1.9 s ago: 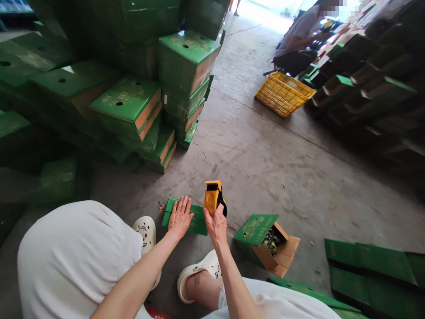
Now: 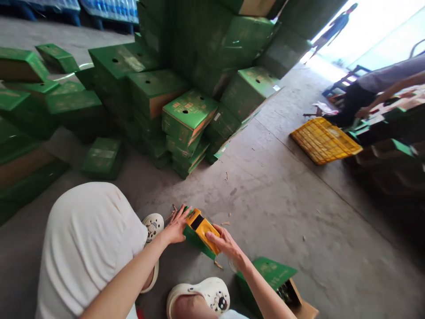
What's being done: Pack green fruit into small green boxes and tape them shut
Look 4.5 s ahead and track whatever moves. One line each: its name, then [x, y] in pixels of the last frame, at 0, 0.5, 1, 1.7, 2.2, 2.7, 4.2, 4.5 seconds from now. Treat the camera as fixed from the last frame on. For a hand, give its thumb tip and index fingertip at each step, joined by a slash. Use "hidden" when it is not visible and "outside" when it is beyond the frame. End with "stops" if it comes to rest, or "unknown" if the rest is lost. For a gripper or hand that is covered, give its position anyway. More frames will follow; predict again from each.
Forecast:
yellow tape dispenser: [206, 233] [203, 230] [204, 229] [207, 234] [206, 234] [206, 236] [232, 259] [235, 266]
left hand: [185, 236]/[196, 215] [194, 211]/[189, 217] [177, 205]/[179, 207] [165, 202]/[167, 204] [176, 212]/[177, 209] [179, 215]/[178, 206] [200, 254]/[216, 228] [202, 251]/[216, 229]
right hand: [207, 233]/[207, 236] [205, 231]/[206, 234] [205, 230]/[209, 236] [207, 234]/[215, 240] [207, 234]/[215, 239] [207, 235]/[213, 240] [228, 259]/[235, 263] [234, 269]/[240, 271]

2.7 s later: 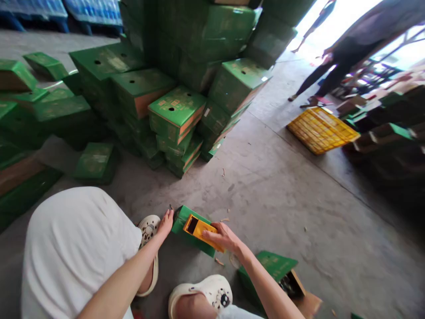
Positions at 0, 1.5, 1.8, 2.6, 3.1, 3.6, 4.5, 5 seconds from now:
small green cardboard box: [193, 230] [195, 232] [196, 234] [195, 236] [193, 237] [202, 228] [204, 233] [204, 233]
yellow tape dispenser: [203, 233] [230, 254] [234, 261] hidden hidden [247, 245] [233, 252] [245, 266]
left hand: [176, 214]/[176, 205] [200, 251]/[213, 224] [201, 249]/[214, 226] [199, 249]/[213, 228] [198, 249]/[212, 228] [204, 233]/[200, 208] [215, 232]/[208, 230] [194, 208]/[187, 207]
right hand: [203, 232]/[210, 237] [227, 254]/[234, 258] [232, 264]/[239, 266] unknown

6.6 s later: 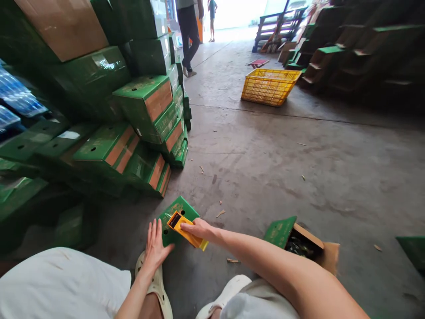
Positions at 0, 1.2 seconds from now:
small green cardboard box: [176, 222] [184, 220]
yellow tape dispenser: [187, 230] [238, 265]
left hand: [169, 240]/[159, 218] [187, 242]/[177, 213]
right hand: [181, 225]/[187, 236] [229, 257]/[241, 271]

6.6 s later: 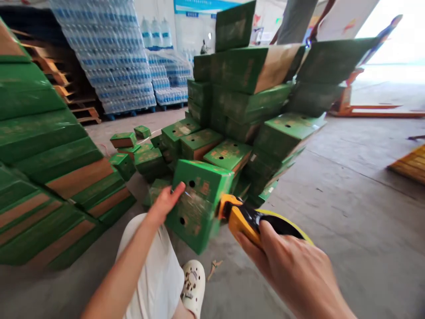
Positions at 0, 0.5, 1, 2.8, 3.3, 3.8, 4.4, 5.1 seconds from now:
small green cardboard box: [197, 202] [138, 181] [138, 179] [143, 189] [139, 193] stops
yellow tape dispenser: hidden [191, 215] [237, 250] hidden outside hidden outside outside
left hand: [183, 182]/[185, 186] [157, 196]/[146, 182] [155, 184]/[146, 179] [141, 205]/[138, 197] [229, 224]/[235, 216] outside [266, 296]/[265, 298] [247, 306]/[255, 308]

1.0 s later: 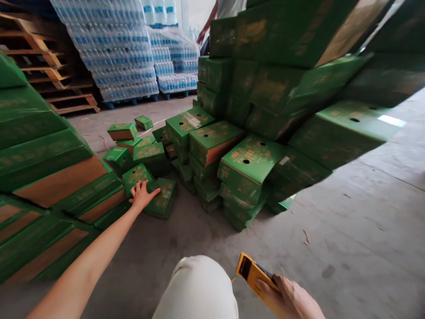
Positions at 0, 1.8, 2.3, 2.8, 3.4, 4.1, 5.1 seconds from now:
small green cardboard box: [137, 181] [144, 192] [140, 196] stops
yellow tape dispenser: [262, 283] hidden outside hidden hidden outside outside
left hand: [158, 188]/[147, 181] [142, 211]/[138, 201] [262, 262]/[265, 245] unknown

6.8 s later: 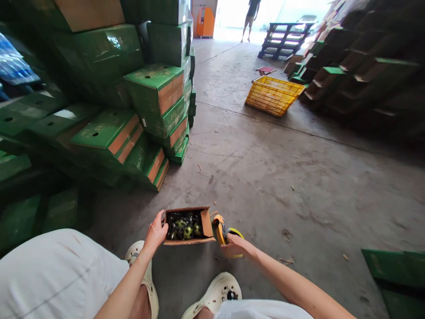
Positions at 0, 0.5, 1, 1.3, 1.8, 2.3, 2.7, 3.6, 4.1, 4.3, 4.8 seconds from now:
small green cardboard box: [188, 226] [188, 231] [188, 255] [186, 258] [188, 257] [190, 256] [190, 263] [189, 259] [186, 261] stops
left hand: [164, 223]/[164, 210] [161, 229]/[167, 217] [165, 231]/[170, 219] [174, 256]/[183, 242] [178, 264]/[188, 246] [189, 264]/[189, 253] [183, 263]/[189, 261] unknown
right hand: [225, 243]/[226, 240] [179, 236]/[177, 225] [183, 255]/[182, 243] [184, 263]/[181, 247] [196, 278]/[199, 266] [201, 277]/[203, 256] [203, 281]/[214, 259] [201, 269]/[204, 250] [192, 273]/[194, 251] [190, 275]/[194, 252] [189, 275]/[193, 253]

